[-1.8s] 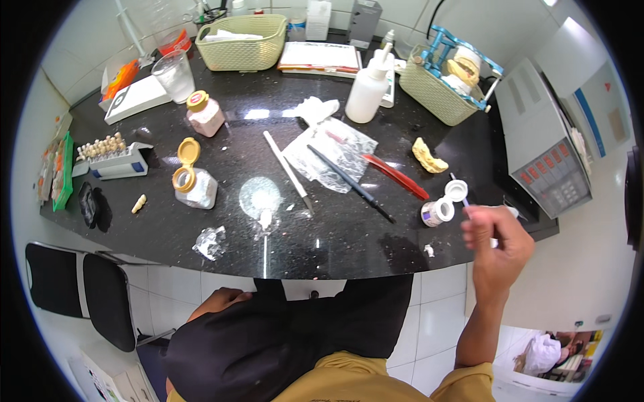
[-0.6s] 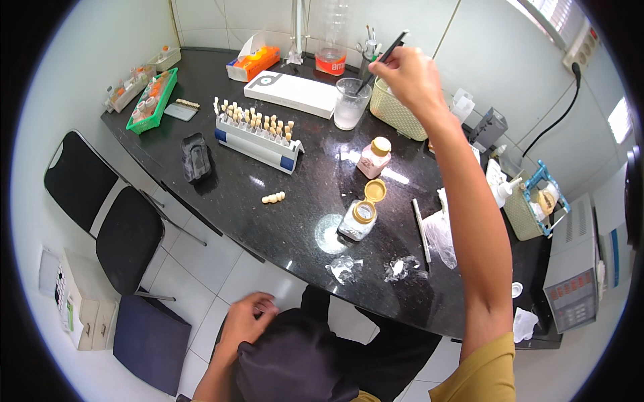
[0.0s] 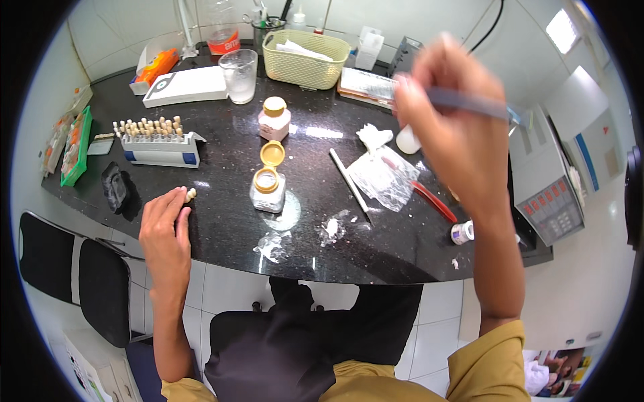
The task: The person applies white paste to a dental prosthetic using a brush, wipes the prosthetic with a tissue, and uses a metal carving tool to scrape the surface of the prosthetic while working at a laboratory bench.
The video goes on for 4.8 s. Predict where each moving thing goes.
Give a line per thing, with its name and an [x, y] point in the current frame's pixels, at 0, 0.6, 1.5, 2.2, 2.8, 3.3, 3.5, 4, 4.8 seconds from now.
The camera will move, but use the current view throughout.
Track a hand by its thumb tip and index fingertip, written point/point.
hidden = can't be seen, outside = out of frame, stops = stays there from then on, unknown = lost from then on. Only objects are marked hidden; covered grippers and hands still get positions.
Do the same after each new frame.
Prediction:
dark-handled fine brush: [465, 103] [433, 230] [491, 286] [492, 286] [491, 287] [491, 287] [489, 286] [459, 292] [458, 290]
three-tooth dental bridge: [190, 194] [195, 230] [421, 265] stops
left hand: [183, 211]/[182, 190] [189, 241]/[191, 216] [418, 276]/[419, 257] stops
right hand: [397, 82]/[409, 86] [419, 220]/[419, 212] [468, 281]/[473, 277] [467, 285]/[474, 280] [467, 285]/[473, 279] [466, 287]/[472, 281] [468, 290]/[476, 280] [434, 291]/[449, 279] [432, 291]/[446, 278]

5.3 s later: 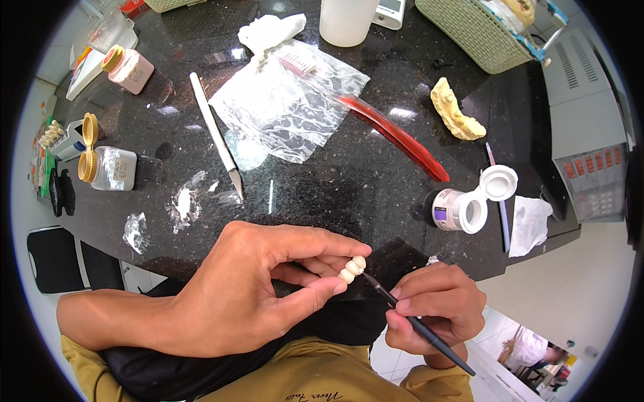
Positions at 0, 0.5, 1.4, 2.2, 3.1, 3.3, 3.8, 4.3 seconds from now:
dark-handled fine brush: [419, 325] [417, 323] [420, 324] [424, 323] [422, 323] [421, 323] [421, 324] [433, 325]
right hand: [375, 311]/[400, 300] [376, 309]/[399, 300] [376, 311]/[400, 301] [380, 313]/[406, 302] [378, 312]/[401, 302] [378, 313]/[400, 303] [378, 314]/[400, 303] [394, 318]/[416, 304]

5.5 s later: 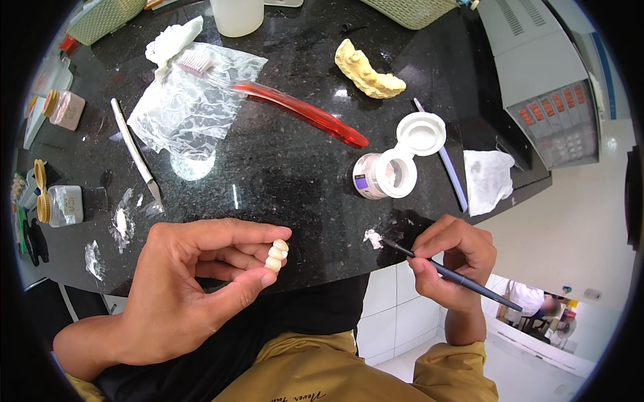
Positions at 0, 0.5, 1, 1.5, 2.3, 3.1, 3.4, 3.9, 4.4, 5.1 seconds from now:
dark-handled fine brush: [453, 275] [443, 289] [355, 309] [353, 308] [339, 321] [354, 320] [358, 318] [320, 317] [316, 314] [314, 315]
three-tooth dental bridge: [277, 255] [281, 252] [281, 248] [269, 247] [273, 256] [280, 261] [279, 259] [257, 244] stops
left hand: [266, 273]/[281, 232] [271, 273]/[279, 233] [273, 272]/[280, 231] [271, 269]/[272, 237] [274, 280]/[269, 245] [273, 286]/[282, 234] [266, 283]/[277, 233] [252, 271]/[260, 234] stops
right hand: [408, 262]/[419, 256] [397, 288]/[417, 271] [313, 297]/[331, 284] [308, 297]/[331, 283] [296, 303]/[321, 295] [309, 306]/[332, 297] [311, 305]/[339, 297] [279, 297]/[302, 287] [278, 292]/[297, 283] [276, 293]/[293, 282]

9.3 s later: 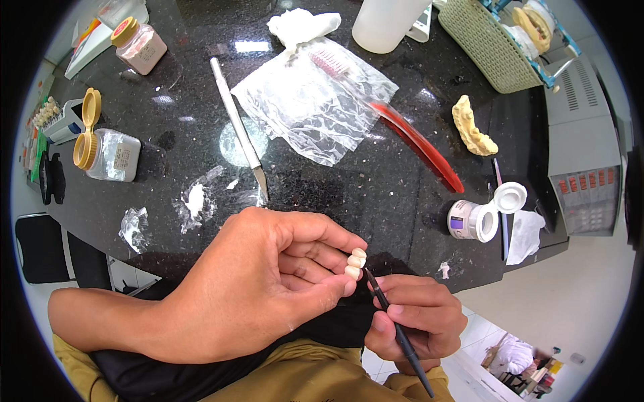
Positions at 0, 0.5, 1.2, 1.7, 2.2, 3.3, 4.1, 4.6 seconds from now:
dark-handled fine brush: [399, 332] [415, 334] [493, 308] [488, 307] [487, 306] [448, 326] [434, 327] [434, 327]
three-tooth dental bridge: [355, 263] [361, 272] [371, 273] [383, 271] stops
left hand: [349, 288]/[355, 251] [350, 294]/[361, 253] [353, 291]/[376, 254] [372, 289]/[386, 254] [369, 291]/[384, 256] [371, 292]/[388, 253] [377, 296]/[380, 259] [376, 297]/[381, 260]
right hand: [357, 310]/[388, 304] [371, 320]/[407, 309] [477, 287]/[483, 281] [454, 293]/[469, 286] [454, 293]/[469, 287] [410, 329]/[435, 313] [400, 320]/[423, 310] [397, 321]/[421, 308]

